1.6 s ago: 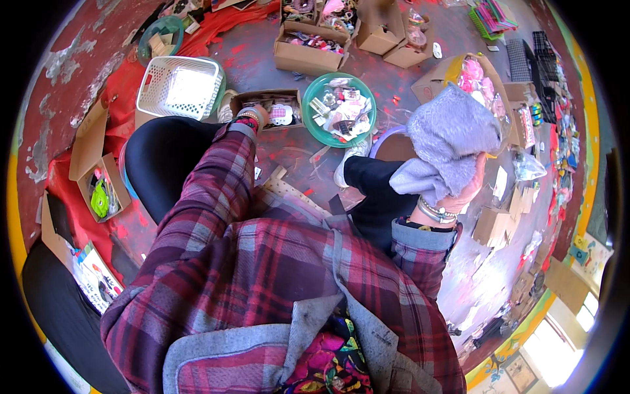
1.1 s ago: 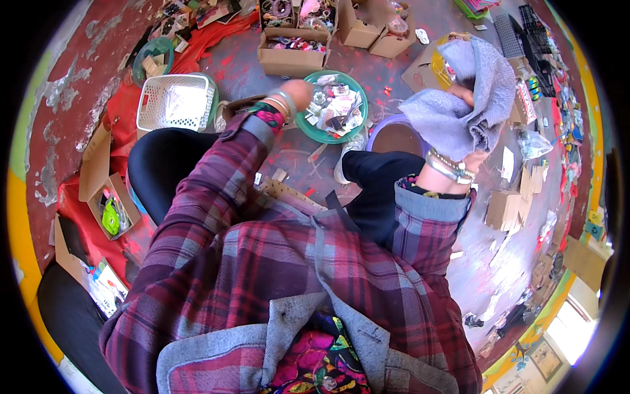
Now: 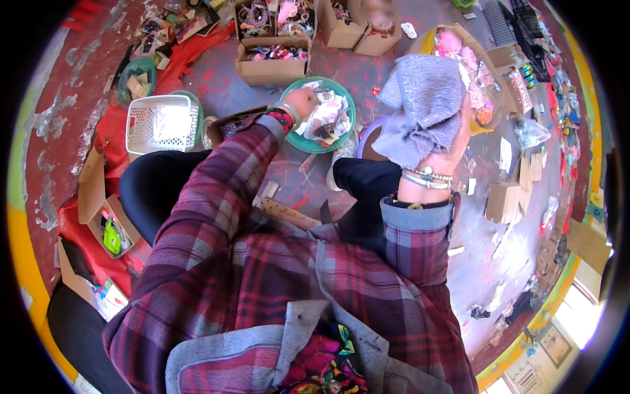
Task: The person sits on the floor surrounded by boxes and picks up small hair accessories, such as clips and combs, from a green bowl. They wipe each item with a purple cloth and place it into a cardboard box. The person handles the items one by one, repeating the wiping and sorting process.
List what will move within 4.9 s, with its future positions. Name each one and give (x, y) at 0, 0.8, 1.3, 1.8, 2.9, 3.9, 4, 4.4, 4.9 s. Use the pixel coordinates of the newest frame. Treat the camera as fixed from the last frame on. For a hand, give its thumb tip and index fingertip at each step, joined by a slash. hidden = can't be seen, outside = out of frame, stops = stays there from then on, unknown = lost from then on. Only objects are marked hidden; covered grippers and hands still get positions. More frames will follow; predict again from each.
purple cloth: (423, 106) (300, 102) (301, 106) (316, 91) (318, 81) (313, 98) (342, 86) (438, 105) (448, 109)
pale green hair clip: hidden (283, 80) (277, 89) (277, 75) (253, 72) hidden hidden hidden hidden
left hand: (317, 105)/(313, 99) (298, 88)/(301, 77) (275, 85)/(284, 78) (261, 76)/(277, 59) (232, 86)/(240, 68) (256, 118)/(261, 115) (258, 119)/(261, 118) (307, 128)/(312, 124) (322, 136)/(325, 132)
right hand: (470, 97)/(446, 75) (311, 108)/(322, 65) (307, 110)/(307, 78) (335, 100)/(328, 73) (334, 85)/(330, 63) (326, 85)/(327, 67) (365, 70)/(360, 57) (483, 99)/(468, 77) (475, 107)/(463, 86)

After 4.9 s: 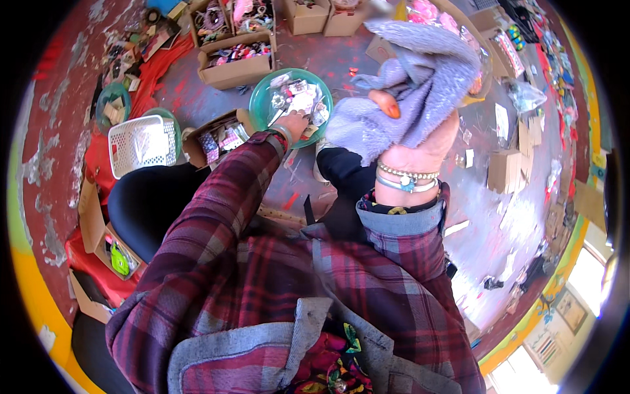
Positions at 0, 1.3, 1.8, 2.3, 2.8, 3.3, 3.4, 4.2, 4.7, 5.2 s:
purple cloth: (418, 89) (256, 97) (286, 87) (265, 109) (293, 82) (271, 93) (274, 92) (382, 88) (419, 104) (410, 100)
small dark hair clip: hidden (245, 113) (256, 110) (235, 114) (190, 90) hidden hidden hidden hidden hidden
left hand: (303, 128)/(306, 123) (240, 117)/(253, 91) (253, 128)/(254, 101) (232, 130)/(242, 120) (191, 104)/(190, 83) (210, 139)/(206, 127) (209, 139)/(208, 128) (263, 121)/(263, 122) (294, 123)/(284, 116) (291, 121)/(288, 119)
right hand: (454, 82)/(434, 58) (258, 94)/(259, 74) (299, 62)/(286, 62) (258, 100)/(254, 80) (309, 48)/(286, 54) (287, 56)/(269, 59) (290, 57)/(272, 60) (428, 61)/(401, 46) (461, 86)/(439, 70) (453, 81)/(426, 61)

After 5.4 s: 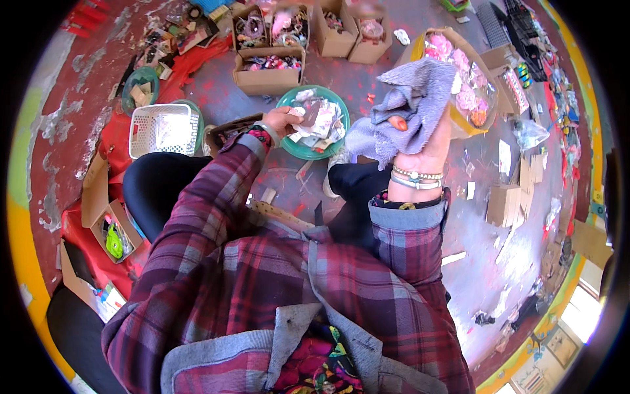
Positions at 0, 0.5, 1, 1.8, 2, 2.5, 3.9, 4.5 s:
purple cloth: (408, 108) (333, 97) (309, 94) (266, 89) (280, 93) (301, 77) (302, 97) (230, 115)
pink and white oval hair clip on brown card: (301, 114) (270, 128) (271, 121) (259, 137) (258, 142) (258, 147) (237, 115) hidden
left hand: (300, 119)/(303, 115) (268, 122)/(277, 109) (270, 118)/(276, 97) (258, 100)/(271, 100) (263, 105)/(274, 109) (265, 112)/(271, 118) (218, 110)/(230, 102) (226, 106)/(241, 97)
right hand: (444, 92)/(419, 77) (336, 82)/(333, 69) (302, 82)/(308, 68) (264, 101)/(276, 81) (267, 99)/(274, 85) (293, 74)/(305, 73) (309, 69)/(300, 68) (260, 124)/(239, 105)

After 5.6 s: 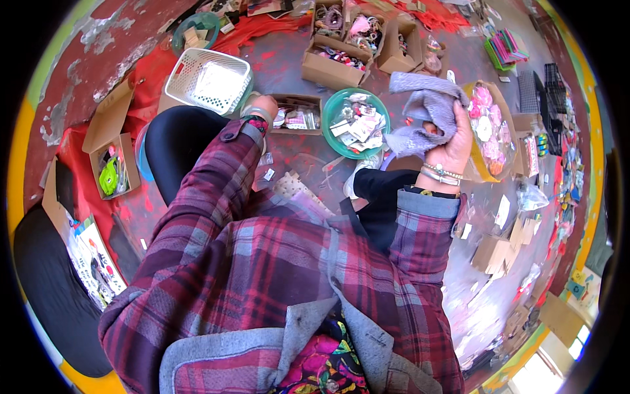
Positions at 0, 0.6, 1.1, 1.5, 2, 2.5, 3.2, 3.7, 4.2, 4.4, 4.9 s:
purple cloth: (425, 111) (463, 143) (468, 146) (457, 139) (439, 120) (364, 95) (398, 118) (386, 114) (408, 117) (447, 130) (467, 153)
white hair clip on card: hidden hidden hidden (347, 123) (367, 98) (360, 96) (350, 93) (280, 112) hidden hidden hidden
left hand: (271, 106)/(272, 106) (343, 134)/(340, 130) (338, 130)/(335, 126) (342, 126)/(346, 126) (355, 105)/(373, 95) (358, 114)/(376, 98) (335, 100)/(350, 92) (272, 114)/(277, 110) (284, 109)/(280, 109) (317, 97)/(309, 99) (360, 123)/(357, 116)
right hand: (458, 103)/(452, 92) (507, 148)/(496, 125) (507, 147)/(496, 126) (499, 138)/(489, 119) (459, 120)/(457, 108) (369, 123)/(371, 99) (408, 105)/(410, 99) (397, 103)/(399, 97) (431, 105)/(429, 101) (481, 127)/(470, 113) (501, 149)/(492, 135)

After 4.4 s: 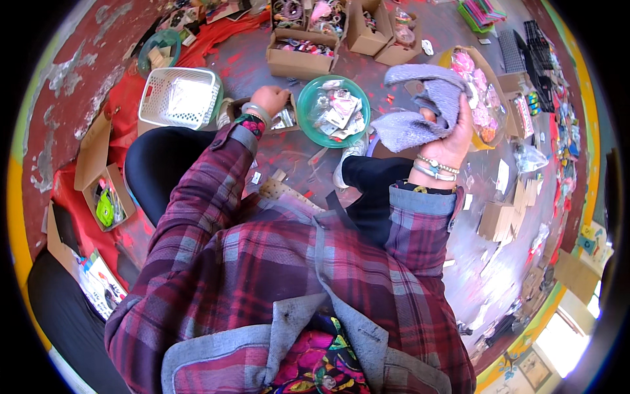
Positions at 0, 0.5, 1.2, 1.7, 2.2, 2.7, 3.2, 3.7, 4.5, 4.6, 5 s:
purple cloth: (425, 106) (451, 128) (448, 118) (422, 108) (372, 101) (332, 88) (353, 109) (360, 91) (341, 105) (343, 105) (347, 107)
small hair clips on brown card: hidden hidden hidden (358, 84) (320, 97) (323, 101) (347, 105) (339, 98) (327, 109) stops
left hand: (287, 93)/(280, 97) (338, 111)/(334, 103) (339, 104)/(332, 95) (347, 93)/(347, 77) (306, 106)/(310, 86) (327, 111)/(329, 84) (334, 119)/(342, 91) (333, 103)/(333, 94) (323, 109)/(327, 103) (323, 113)/(328, 107) (324, 113)/(327, 109)
right hand: (462, 98)/(448, 84) (489, 119)/(476, 105) (481, 109)/(467, 95) (455, 94)/(443, 82) (397, 94)/(381, 81) (329, 106)/(333, 91) (373, 79)/(358, 83) (366, 77)/(363, 75) (334, 96)/(335, 84) (337, 96)/(337, 86) (353, 87)/(352, 84)

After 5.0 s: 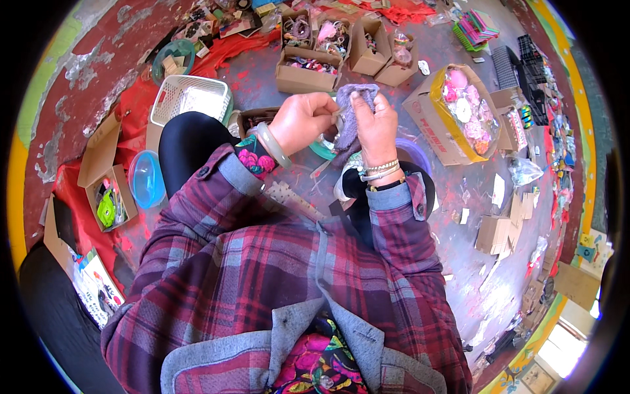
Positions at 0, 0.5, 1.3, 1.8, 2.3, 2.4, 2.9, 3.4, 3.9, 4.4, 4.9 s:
purple cloth: (351, 113) (364, 116) (367, 114) (376, 118) (418, 120) (416, 118) (427, 124) (425, 119) (418, 121) (409, 110) (390, 128)
small hair clips on brown card: (335, 118) (270, 113) hidden hidden hidden hidden hidden hidden hidden hidden hidden
left hand: (331, 119)/(334, 115) (264, 108)/(264, 108) (283, 123)/(285, 122) (289, 132)/(289, 128) (291, 133)/(291, 132) (291, 132)/(291, 131) (320, 107)/(314, 106) (328, 104)/(328, 103) (330, 88)/(330, 85) (330, 87)/(334, 83) (315, 78)/(320, 78)
right hand: (356, 96)/(356, 94) (384, 90)/(381, 88) (388, 94)/(387, 88) (402, 98)/(399, 93) (446, 107)/(438, 98) (447, 107)/(439, 97) (460, 116)/(451, 105) (456, 111)/(447, 100) (448, 110)/(441, 99) (441, 100)/(432, 90) (409, 95)/(402, 95)

